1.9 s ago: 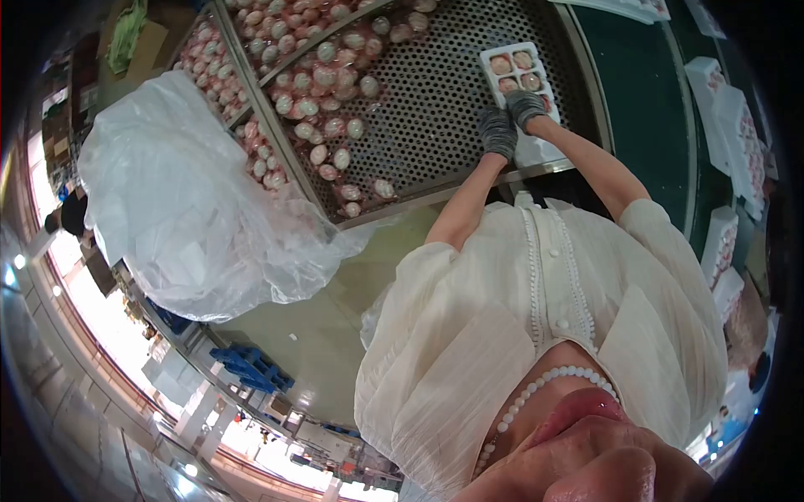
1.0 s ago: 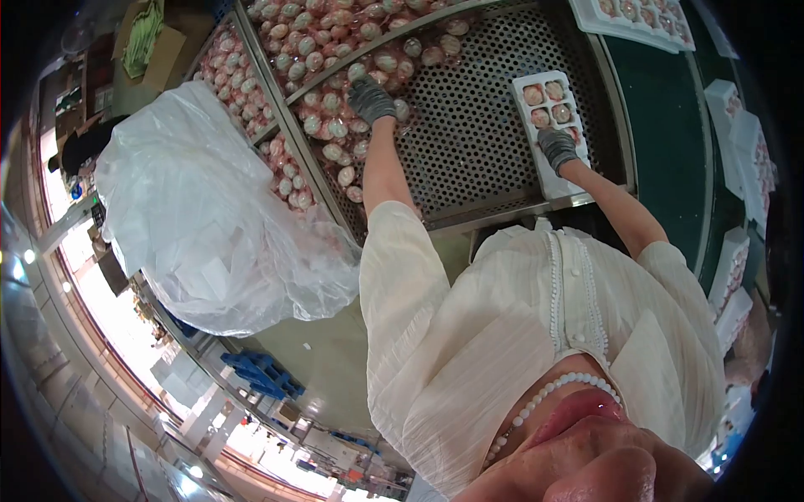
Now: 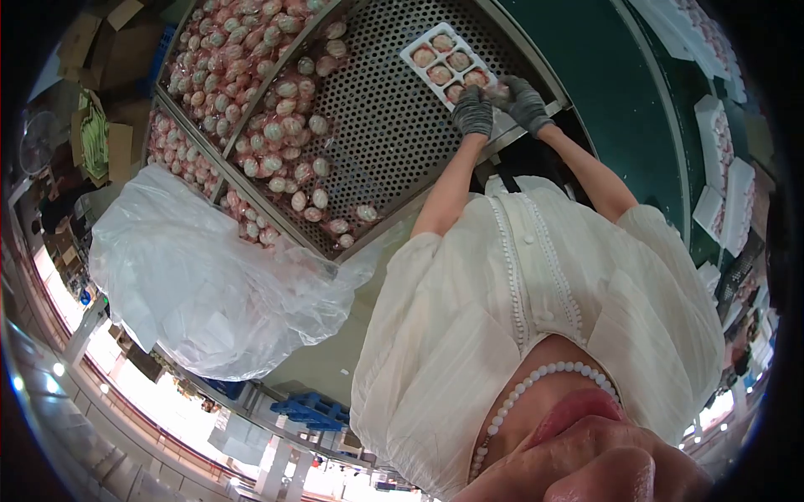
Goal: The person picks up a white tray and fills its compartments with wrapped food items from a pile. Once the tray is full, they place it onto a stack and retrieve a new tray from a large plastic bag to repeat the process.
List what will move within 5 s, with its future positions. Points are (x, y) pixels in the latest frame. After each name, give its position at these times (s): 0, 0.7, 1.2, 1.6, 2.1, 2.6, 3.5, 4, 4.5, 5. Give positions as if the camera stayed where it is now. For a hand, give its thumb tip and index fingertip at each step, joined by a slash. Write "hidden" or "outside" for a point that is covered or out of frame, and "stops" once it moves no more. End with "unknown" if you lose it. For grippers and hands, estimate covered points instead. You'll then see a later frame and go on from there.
wrapped egg: (495, 92) (488, 99) (488, 99) (491, 101) (530, 116) hidden hidden hidden hidden hidden
left hand: (482, 97)/(475, 93) (485, 114)/(482, 104) (483, 111)/(479, 100) (484, 108)/(481, 99) (476, 104)/(479, 101) (437, 110)/(441, 105) (302, 89)/(299, 103) (289, 99)/(287, 102) (271, 82)/(273, 81) (312, 63)/(300, 71)
right hand: (494, 100)/(501, 80) (482, 101)/(489, 90) (483, 99)/(490, 91) (496, 104)/(498, 97) (532, 119)/(533, 111) (587, 183)/(591, 172) (556, 114)/(553, 112) stops

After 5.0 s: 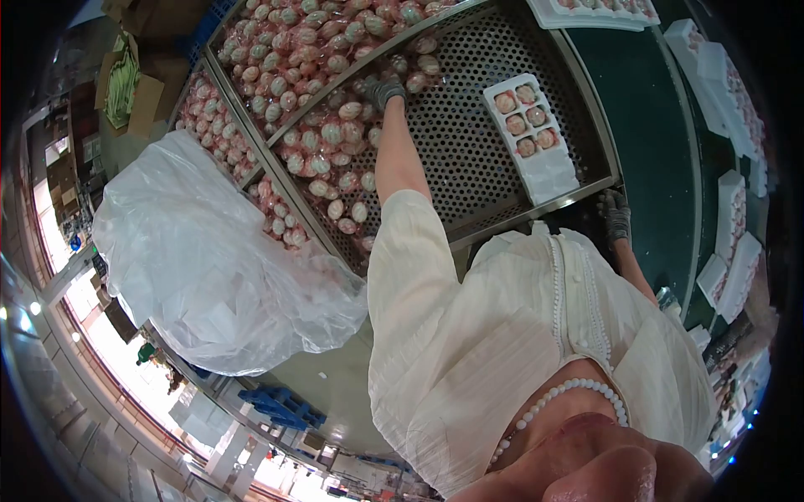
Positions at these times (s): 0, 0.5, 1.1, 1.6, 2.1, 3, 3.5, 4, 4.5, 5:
wrapped egg: hidden (385, 95) (541, 183) (559, 176) (566, 181) (558, 168) (556, 160) (557, 162) (550, 155) (549, 154)
left hand: (388, 73)/(371, 76) (379, 105)/(371, 102) (521, 181)/(519, 180) (536, 178)/(539, 169) (558, 177)/(557, 172) (548, 166)/(549, 160) (550, 162)/(548, 153) (547, 178)/(549, 165) (538, 166)/(543, 160) (392, 81)/(370, 86)
right hand: (607, 195)/(605, 192) (612, 187)/(612, 181) (546, 195)/(549, 175) (563, 193)/(568, 166) (565, 199)/(577, 180) (562, 182)/(564, 163) (559, 162)/(562, 154) (556, 167)/(561, 158) (550, 159)/(551, 156) (544, 158)/(548, 152)

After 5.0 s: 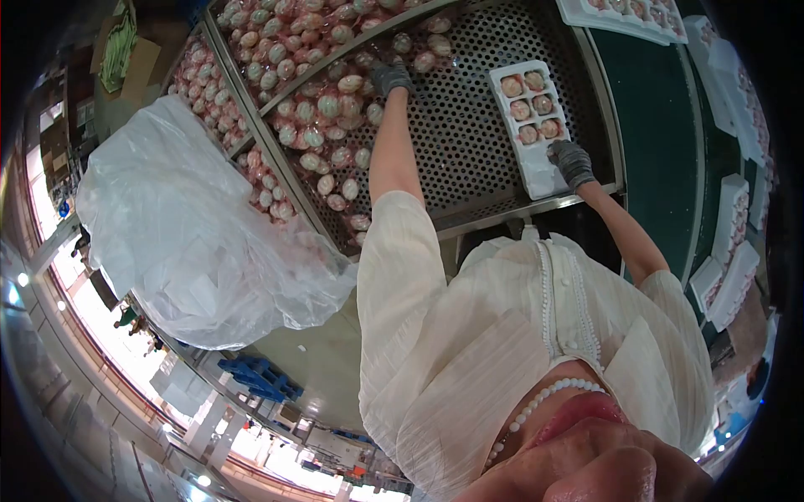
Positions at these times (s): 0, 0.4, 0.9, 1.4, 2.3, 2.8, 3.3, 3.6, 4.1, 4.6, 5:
wrapped egg: (379, 68) (397, 78) (542, 168) (534, 154) stops
wrapped egg: hidden hidden (443, 47) (443, 47) (443, 47) (446, 25) (529, 126) (561, 180) (576, 184) (566, 176) (562, 177)
left hand: (398, 57)/(375, 59) (409, 80)/(406, 75) (530, 166)/(530, 159) (525, 172)/(523, 157) (484, 125)/(479, 116) (449, 35)/(432, 25) (505, 122)/(507, 115) (548, 174)/(548, 168) (566, 174)/(565, 166) (553, 182)/(554, 171) (547, 190)/(546, 180)
right hand: (549, 155)/(553, 149) (549, 147)/(553, 141) (540, 183)/(545, 158) (542, 171)/(547, 155) (534, 160)/(533, 158) (538, 162)/(536, 158) (562, 158)/(563, 143) (562, 190)/(570, 175) (582, 192)/(589, 180) (568, 179)/(575, 167) (564, 181)/(572, 172)

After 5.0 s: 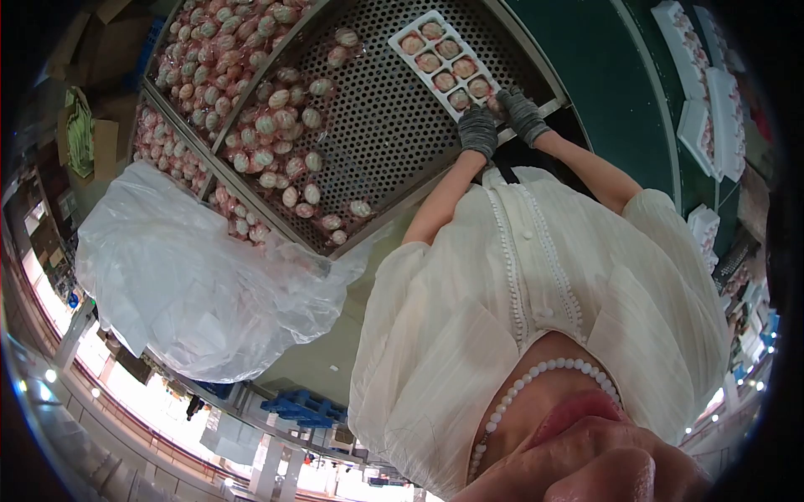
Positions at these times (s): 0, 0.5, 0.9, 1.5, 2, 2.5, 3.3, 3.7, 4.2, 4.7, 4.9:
wrapped egg: (345, 38) (345, 38) (345, 38) (345, 38) (345, 38) (345, 38) (366, 90) (431, 118) (481, 115) (467, 119) (470, 119)
left hand: (487, 125)/(483, 116) (490, 128)/(487, 115) (492, 119)/(489, 115) (360, 47)/(367, 53) (361, 64)/(365, 62) (347, 40)/(354, 36) (362, 98)/(362, 94) (417, 135)/(416, 125) (468, 121)/(462, 114) (463, 139)/(460, 125) (464, 142)/(460, 128)
right hand: (495, 108)/(499, 97) (494, 106)/(497, 101) (494, 109)/(495, 104) (490, 101)/(492, 98) (476, 91)/(480, 82) (486, 104)/(484, 103) (478, 95)/(479, 89) (440, 111)/(431, 107) (478, 127)/(482, 106) (478, 133)/(473, 113) (482, 129)/(479, 114)

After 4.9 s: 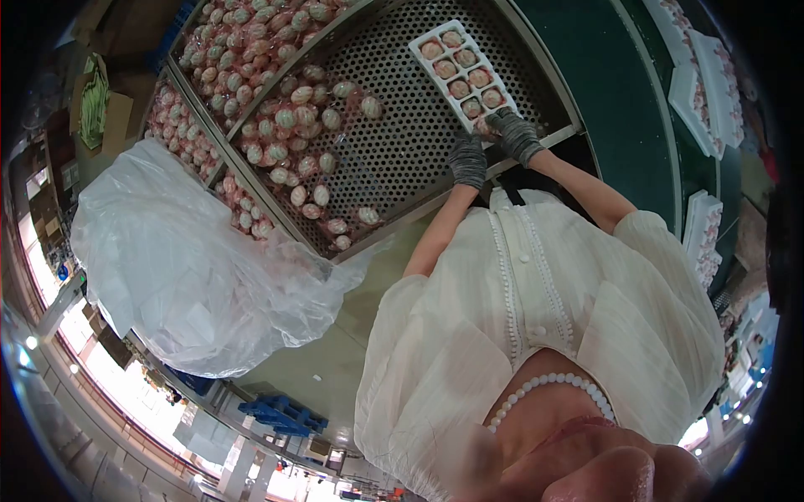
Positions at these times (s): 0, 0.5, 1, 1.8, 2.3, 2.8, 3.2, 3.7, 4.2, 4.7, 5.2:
white foam egg tray: (467, 82) (467, 82) (465, 87) (456, 82) outside outside outside stops
wrapped egg: (460, 89) (460, 89) (460, 89) (441, 91) hidden hidden hidden hidden hidden hidden hidden
wrapped egg: (472, 108) (472, 108) (472, 108) (456, 114) hidden hidden hidden hidden hidden hidden hidden
wrapped egg: (485, 125) (483, 130) (482, 135) (468, 140) hidden hidden hidden hidden hidden hidden hidden
white foam egg tray: hidden hidden hidden hidden hidden hidden hidden (192, 326) (193, 327) (275, 166) (352, 150)
white foam tray lid: hidden hidden hidden hidden hidden hidden hidden (190, 328) (189, 331) (271, 165) (349, 149)
left hand: (477, 149)/(474, 135) (477, 146)/(476, 127) (458, 119)/(472, 120) (462, 133)/(449, 122) outside (373, 159)/(370, 157) (248, 296)/(247, 291) (195, 339)/(202, 323) (205, 338)/(201, 320) (328, 210)/(310, 204) (394, 167)/(377, 171)
right hand: (496, 136)/(494, 120) (482, 136)/(484, 133) (494, 99)/(504, 93) (488, 106)/(488, 94) outside outside outside (356, 54)/(346, 40) (325, 72)/(315, 58) (293, 175)/(292, 155) (395, 145)/(401, 134)

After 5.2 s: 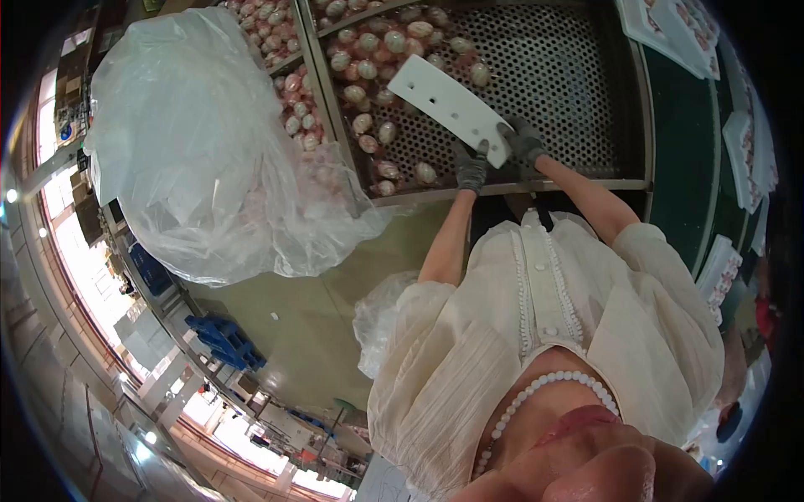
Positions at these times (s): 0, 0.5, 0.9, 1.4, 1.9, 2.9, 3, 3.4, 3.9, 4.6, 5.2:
white foam egg tray: (451, 108) (464, 98) (495, 92) (554, 99) (540, 102) (547, 104) stops
white foam tray lid: (450, 105) (435, 133) (443, 107) (512, 96) (506, 67) stops
wrapped egg: (479, 74) (479, 74) (479, 74) (479, 74) (479, 74) (537, 87) (544, 82) (545, 61) stops
left hand: (485, 144)/(462, 138) (469, 154)/(445, 147) (471, 170)/(443, 153) (514, 133)/(510, 122) (488, 82)/(458, 73) (525, 79)/(527, 79) (531, 75)/(529, 73) (529, 53)/(527, 52) (534, 58)/(533, 50) (534, 65)/(535, 56) (466, 47)/(440, 33)
right hand: (499, 125)/(504, 118) (507, 114)/(516, 90) (534, 126)/(538, 113) (581, 141)/(591, 131) (568, 139)/(578, 130) (546, 100)/(553, 82) (556, 98)/(569, 70) (556, 74)/(557, 52) (552, 60)/(556, 47) (544, 52)/(550, 50) (539, 55)/(543, 55)

